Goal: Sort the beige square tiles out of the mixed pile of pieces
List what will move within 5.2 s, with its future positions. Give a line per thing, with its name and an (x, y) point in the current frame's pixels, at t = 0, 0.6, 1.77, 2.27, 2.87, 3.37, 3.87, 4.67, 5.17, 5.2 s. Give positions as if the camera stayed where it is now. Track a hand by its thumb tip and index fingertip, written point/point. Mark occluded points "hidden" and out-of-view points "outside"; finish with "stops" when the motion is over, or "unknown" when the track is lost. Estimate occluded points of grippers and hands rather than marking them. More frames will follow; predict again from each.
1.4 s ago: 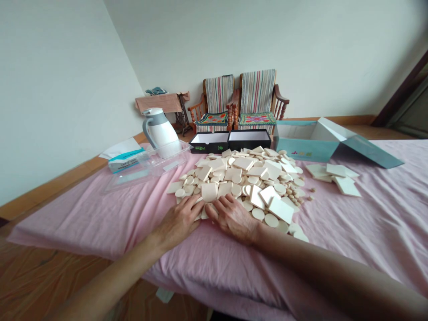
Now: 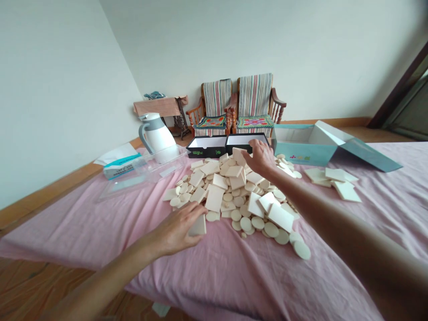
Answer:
beige square tile: hidden (270, 174) (270, 174) (270, 174) (259, 165) (264, 172) stops
left hand: (198, 233)/(207, 218) (249, 181)/(249, 177) (258, 205)/(263, 197) (257, 206)/(262, 198) (255, 203)/(262, 190) stops
right hand: (244, 151)/(249, 145) (276, 168)/(272, 167) (303, 159)/(297, 160) (279, 157)/(279, 164) (253, 163)/(254, 160) (281, 157)/(277, 157) (278, 172)/(276, 171) (281, 173)/(277, 173) (302, 182)/(286, 172) (306, 186)/(289, 173)

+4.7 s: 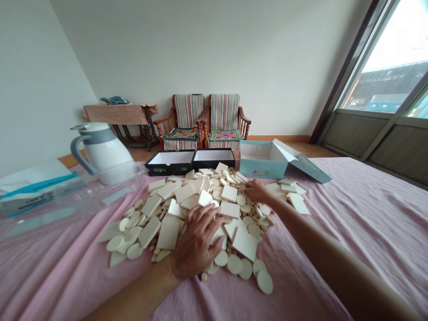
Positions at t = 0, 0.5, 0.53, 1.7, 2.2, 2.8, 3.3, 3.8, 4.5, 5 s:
beige square tile: (245, 243) (245, 243) (245, 243) (245, 243) (250, 225) (275, 204) stops
beige square tile: (229, 209) (229, 209) (229, 209) (229, 209) (229, 209) (229, 209) (254, 200) (277, 193) hidden hidden
beige square tile: (229, 193) (229, 193) (229, 193) (229, 193) (229, 193) (229, 193) (229, 193) (229, 193) (269, 185) hidden
right hand: (248, 191)/(244, 191) (265, 201)/(251, 190) (269, 205)/(254, 191) (256, 237)/(250, 231) (253, 231)/(249, 216) (236, 221)/(228, 209) (247, 209)/(240, 205) (269, 189)/(265, 183) (264, 190)/(265, 177) (245, 178)/(245, 175)

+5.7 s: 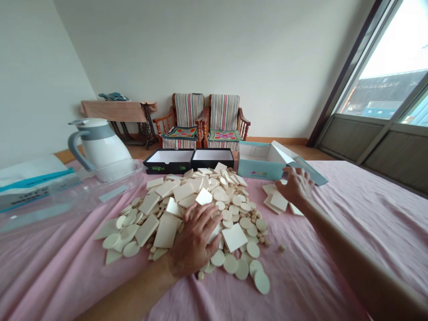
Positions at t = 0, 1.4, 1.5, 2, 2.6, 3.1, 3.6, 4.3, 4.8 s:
beige square tile: hidden (236, 179) (239, 180) (257, 184) (287, 184) (287, 184) hidden hidden hidden
beige square tile: hidden hidden hidden (237, 181) (237, 181) (236, 182) (279, 187) hidden hidden
beige square tile: hidden hidden hidden hidden hidden hidden (234, 181) (239, 179) (257, 185)
right hand: (276, 180)/(281, 171) (247, 180)/(246, 178) (237, 180)/(239, 180) (253, 188)/(258, 181) (245, 184)/(246, 179) (240, 185)/(245, 176) (274, 191)/(273, 180) (239, 187)/(241, 178) (261, 201)/(257, 197)

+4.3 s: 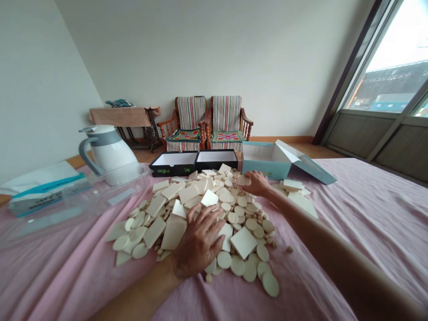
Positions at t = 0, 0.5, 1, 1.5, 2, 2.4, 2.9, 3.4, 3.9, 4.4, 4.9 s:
beige square tile: (243, 242) (243, 242) (244, 242) (281, 188) (286, 191) (286, 191) (286, 191) hidden hidden hidden hidden
beige square tile: (243, 180) (262, 186) (286, 193) hidden hidden hidden hidden hidden hidden hidden hidden
beige square tile: (225, 235) (225, 235) (225, 235) (225, 235) (223, 238) (235, 242) (245, 242) (267, 210) (294, 191) (294, 191) hidden
beige square tile: hidden hidden hidden (253, 241) (253, 241) (253, 241) (253, 241) (253, 241) (253, 241) (249, 242) (275, 189)
left hand: (224, 234)/(228, 225) (224, 233)/(229, 223) (224, 231)/(230, 221) (223, 230)/(229, 221) (210, 219)/(218, 212) stops
right hand: (243, 187)/(245, 178) (267, 202)/(262, 198) (254, 252)/(236, 235) (279, 194)/(279, 183) (225, 252)/(218, 230) (240, 227)/(233, 213) (241, 253)/(244, 234) (264, 216)/(263, 200) (260, 242)/(249, 236) (260, 251)/(247, 240) (273, 197)/(273, 187)

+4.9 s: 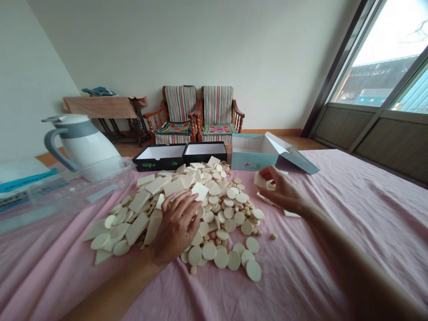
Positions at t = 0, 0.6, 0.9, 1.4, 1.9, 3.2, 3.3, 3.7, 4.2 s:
beige square tile: (199, 191) (199, 191) (199, 192) (276, 175) (279, 178) hidden hidden hidden hidden
beige square tile: (261, 180) (248, 179) (248, 179) (248, 179) hidden hidden hidden hidden hidden
beige square tile: (214, 162) (214, 162) (214, 162) (214, 162) (214, 162) (211, 162) (211, 162) (244, 165) hidden
left hand: (198, 214)/(205, 205) (190, 212)/(199, 202) (190, 210)/(197, 199) (193, 211)/(199, 200) (194, 210)/(200, 203) stops
right hand: (258, 188)/(259, 179) (214, 204)/(211, 190) (199, 201)/(200, 186) (272, 178)/(275, 167) (246, 185)/(242, 178) (219, 161)/(217, 161) (217, 162)/(216, 161) (249, 158)/(246, 159) (253, 169)/(249, 169)

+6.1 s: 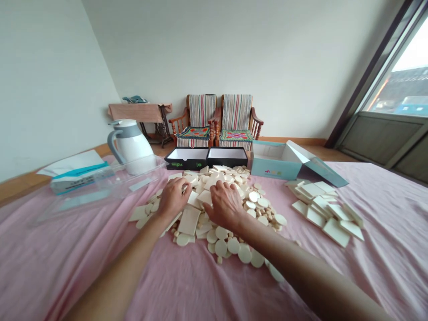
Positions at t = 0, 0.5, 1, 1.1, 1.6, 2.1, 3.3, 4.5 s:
beige square tile: (205, 197) (213, 200) (292, 185) (292, 189) hidden hidden hidden hidden
beige square tile: (216, 212) (216, 212) (216, 212) (216, 212) (216, 212) (215, 222) (207, 242) (290, 192)
left hand: (190, 185)/(190, 187) (191, 185)/(191, 186) (191, 185)/(191, 187) (194, 186)/(194, 186) (213, 200)/(216, 185) (224, 196)/(229, 191) (207, 193)/(209, 192) (208, 195)/(209, 197)
right hand: (205, 204)/(211, 196) (215, 207)/(221, 196) (288, 186)/(295, 182) (284, 188)/(289, 183) (270, 200)/(268, 198) (264, 202)/(260, 191) (273, 197)/(269, 189) (287, 189)/(289, 181)

